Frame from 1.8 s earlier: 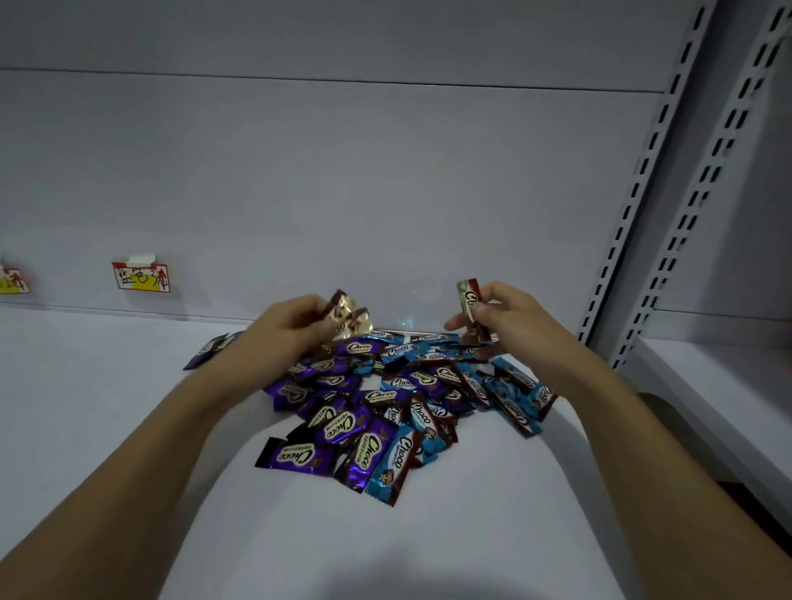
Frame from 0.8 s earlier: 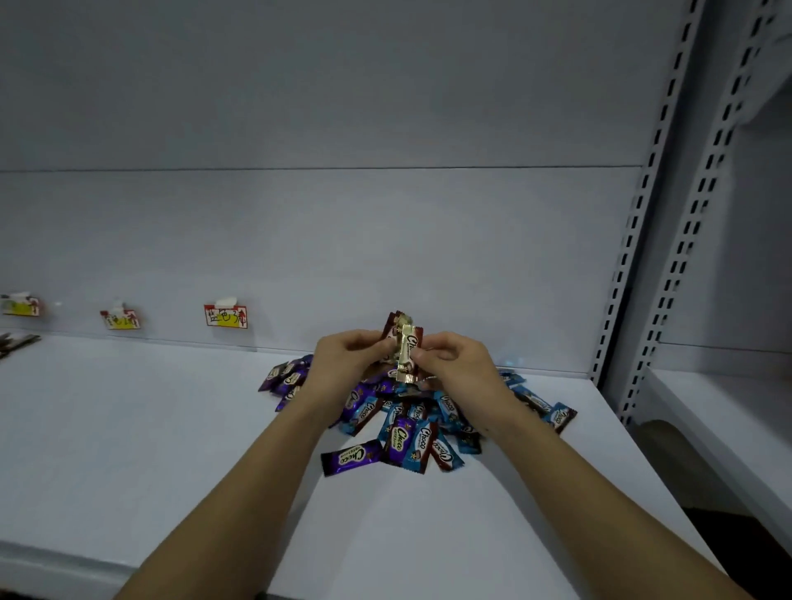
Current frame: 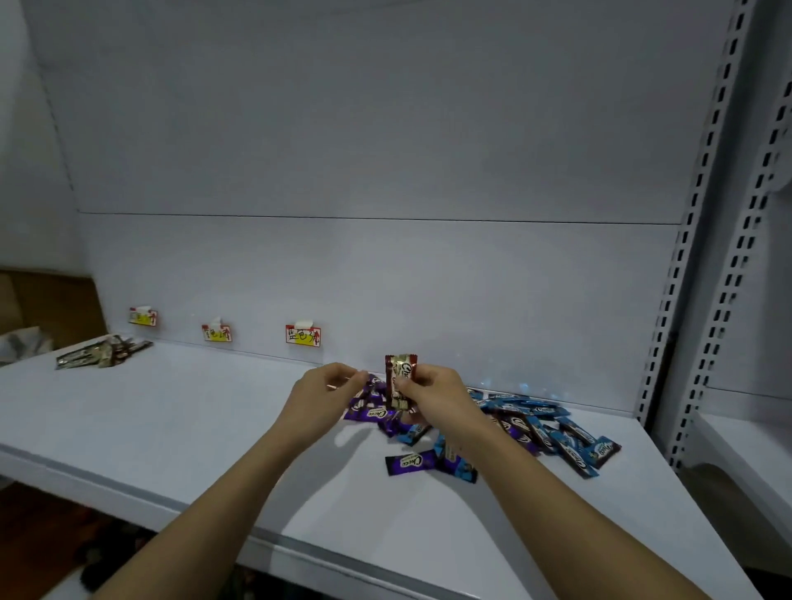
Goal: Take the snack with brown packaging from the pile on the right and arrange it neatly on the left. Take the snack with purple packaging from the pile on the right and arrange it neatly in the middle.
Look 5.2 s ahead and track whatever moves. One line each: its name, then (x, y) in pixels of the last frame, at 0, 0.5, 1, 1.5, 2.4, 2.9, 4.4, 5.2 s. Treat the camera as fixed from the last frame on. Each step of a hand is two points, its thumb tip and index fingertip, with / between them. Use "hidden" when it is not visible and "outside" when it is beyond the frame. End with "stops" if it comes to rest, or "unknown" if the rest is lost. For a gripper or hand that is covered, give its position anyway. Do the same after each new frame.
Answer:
bunch of brown and gold snack packets: (398, 380) (270, 383) (117, 366) (80, 360) hidden hidden hidden hidden
brown and gold snack packet: (402, 381) (274, 382) (121, 365) (86, 358) hidden hidden hidden hidden
purple Choco snack packet: hidden hidden hidden hidden hidden (344, 386) (352, 403) (342, 376)
purple Choco snack packet: hidden hidden hidden hidden hidden hidden (374, 409) (370, 383)
left hand: (364, 369)/(364, 378) (251, 385)/(251, 382) (96, 386)/(104, 379) (75, 389)/(88, 387) (245, 392)/(260, 383) (350, 382)/(335, 388) (354, 401)/(358, 387) (346, 377)/(345, 369)
right hand: (396, 376)/(389, 375) (268, 383)/(266, 385) (117, 368)/(119, 363) (80, 358)/(90, 353) (261, 391)/(263, 395) (376, 383)/(371, 385) (368, 415)/(390, 412) (370, 391)/(375, 389)

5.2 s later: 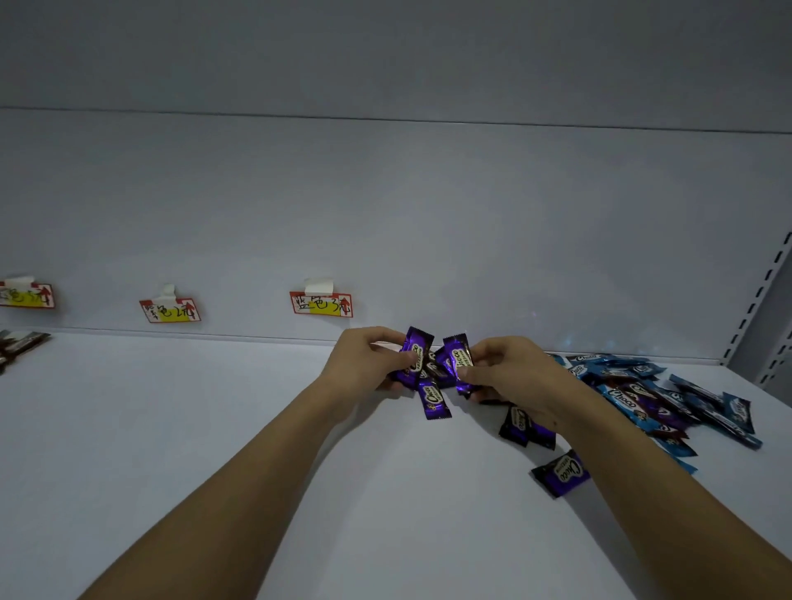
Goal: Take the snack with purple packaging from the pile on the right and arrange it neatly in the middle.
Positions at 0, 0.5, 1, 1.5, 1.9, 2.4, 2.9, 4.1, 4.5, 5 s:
purple Choco snack packet: (412, 356) (326, 359) (121, 360) (137, 349) stops
purple Choco snack packet: (458, 362) (367, 348) (183, 352) (167, 349) stops
bunch of purple Choco snack packets: hidden hidden (397, 365) (397, 365) (397, 365) (397, 365) (391, 352) (376, 367) (379, 387) (375, 378)
bunch of purple Choco snack packets: hidden hidden hidden hidden hidden hidden (416, 376) (434, 358) (433, 371) (424, 389)
left hand: (418, 357)/(412, 346) (325, 372)/(324, 349) (128, 365)/(119, 347) (134, 344)/(132, 330) (173, 334)/(174, 323) (375, 354)/(369, 346) (393, 363)/(392, 360) (381, 362)/(382, 362) (384, 377)/(391, 373) (371, 370)/(374, 372)
right hand: (455, 373)/(459, 369) (371, 362)/(369, 353) (187, 363)/(194, 350) (173, 345)/(186, 334) (198, 338)/(203, 342) (423, 350)/(422, 359) (415, 398)/(434, 382) (432, 356)/(432, 351) (428, 362)/(429, 357) (411, 390)/(425, 373)

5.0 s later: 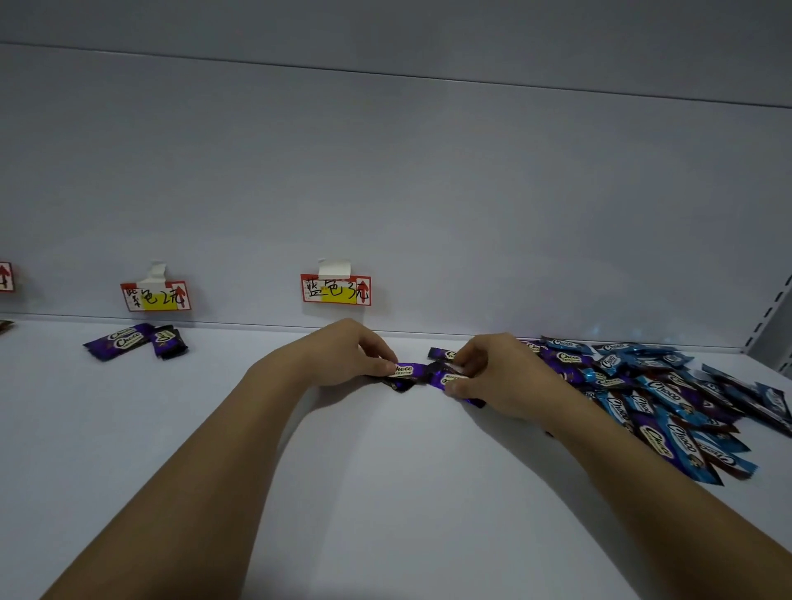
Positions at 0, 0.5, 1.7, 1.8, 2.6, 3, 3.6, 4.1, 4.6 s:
bunch of purple Choco snack packets: (403, 372) (396, 357) (347, 337) (288, 338) (116, 345) (116, 346) (104, 350) stops
bunch of purple Choco snack packets: (455, 384) (449, 367) (412, 348) (364, 358) (155, 345) (154, 345) (161, 346) stops
left hand: (397, 363)/(400, 364) (392, 360)/(391, 348) (341, 338)/(353, 330) (281, 342)/(294, 330) (100, 353)/(92, 336) (107, 343)/(96, 327) (221, 349)/(214, 326) (449, 350)/(449, 333) (454, 353)/(453, 351)
right hand: (443, 384)/(455, 366) (446, 378)/(450, 366) (413, 348)/(414, 345) (367, 357)/(365, 353) (163, 340)/(172, 336) (183, 333)/(182, 334) (254, 348)/(267, 338) (522, 336)/(510, 336) (506, 341)/(506, 341)

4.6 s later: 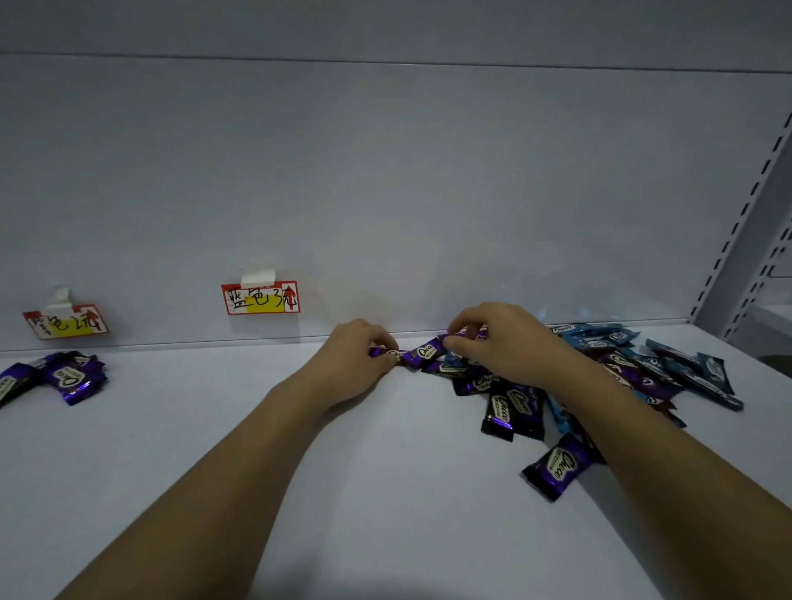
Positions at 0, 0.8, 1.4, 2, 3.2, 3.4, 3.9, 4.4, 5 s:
bunch of purple Choco snack packets: (389, 355) (419, 350) (431, 358) (428, 359) (374, 321) (286, 333) outside outside outside
bunch of purple Choco snack packets: (465, 338) (445, 358) (499, 365) (512, 404) (429, 335) (365, 341) (106, 405) (78, 381) (74, 387)
left hand: (395, 353)/(395, 350) (418, 344)/(413, 344) (427, 359)/(428, 353) (434, 354)/(438, 350) (376, 325)/(373, 315) (290, 341)/(289, 327) outside outside outside
right hand: (443, 336)/(446, 336) (442, 368)/(441, 359) (495, 367)/(487, 359) (499, 407)/(503, 389) (415, 337)/(420, 317) (354, 354)/(352, 333) (76, 414)/(82, 394) (57, 387)/(56, 383) (72, 364)/(76, 362)

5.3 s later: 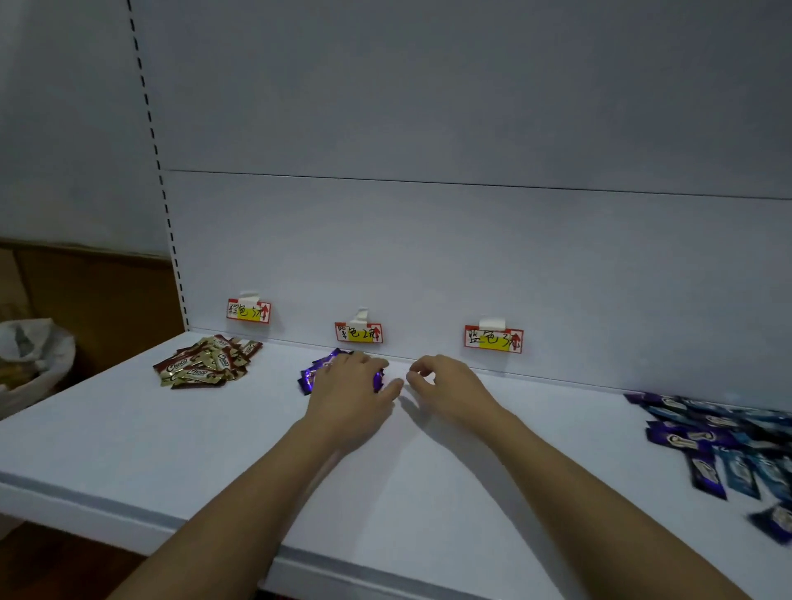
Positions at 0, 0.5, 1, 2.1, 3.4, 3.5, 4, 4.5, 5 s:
bunch of purple Choco snack packets: hidden (681, 439) (693, 441) (731, 468) (700, 449) (681, 433) (648, 410) (631, 400) (495, 404)
bunch of purple Choco snack packets: hidden hidden hidden (750, 445) (738, 430) (737, 425) (744, 422) (755, 416) (598, 436)
left hand: (399, 376)/(387, 361) (630, 418)/(621, 406) (686, 440)/(678, 429) (729, 476)/(725, 470) (699, 464)/(695, 446) (677, 445)/(678, 439) (641, 407)/(648, 414) (625, 406)/(615, 396) (488, 411)/(486, 399)
right hand: (410, 370)/(409, 370) (664, 405)/(654, 406) (706, 433)/(695, 433) (696, 433)/(696, 432) (690, 424)/(689, 415) (689, 421)/(687, 414) (689, 407)/(686, 401) (693, 417)/(692, 404) (558, 437)/(564, 422)

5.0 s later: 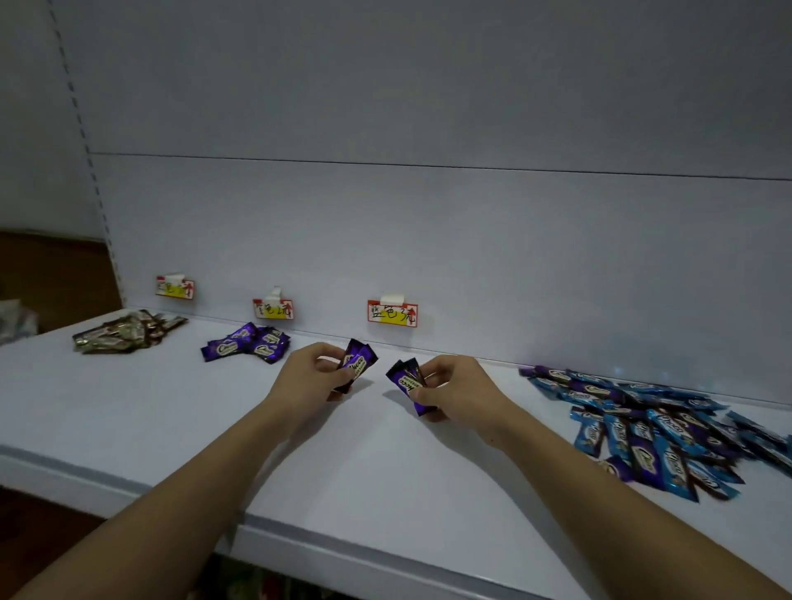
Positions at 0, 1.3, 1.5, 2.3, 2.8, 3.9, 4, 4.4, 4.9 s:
bunch of purple Choco snack packets: (354, 365) (220, 347) (225, 339) hidden hidden hidden hidden hidden hidden
bunch of purple Choco snack packets: (411, 385) (229, 347) (230, 347) (263, 352) hidden hidden hidden hidden hidden
purple Choco snack packet: (544, 374) (544, 374) (544, 374) (544, 374) (554, 377) (518, 372) stops
purple Choco snack packet: hidden hidden hidden (587, 383) (576, 384) (588, 380) (587, 387) (586, 393) (586, 400)
left hand: (352, 373)/(350, 362) (220, 347)/(220, 333) (224, 341)/(225, 334) (541, 387)/(545, 381) (552, 369)/(548, 381) (510, 365)/(507, 359) (508, 364)/(506, 359) (515, 364)/(507, 363) (522, 370)/(513, 360)
right hand: (411, 396)/(415, 382) (262, 349)/(261, 349) (273, 341)/(277, 343) (601, 381)/(597, 391) (589, 388)/(586, 386) (588, 378)/(587, 372) (589, 383)/(586, 372) (594, 391)/(593, 391) (590, 398)/(584, 388)

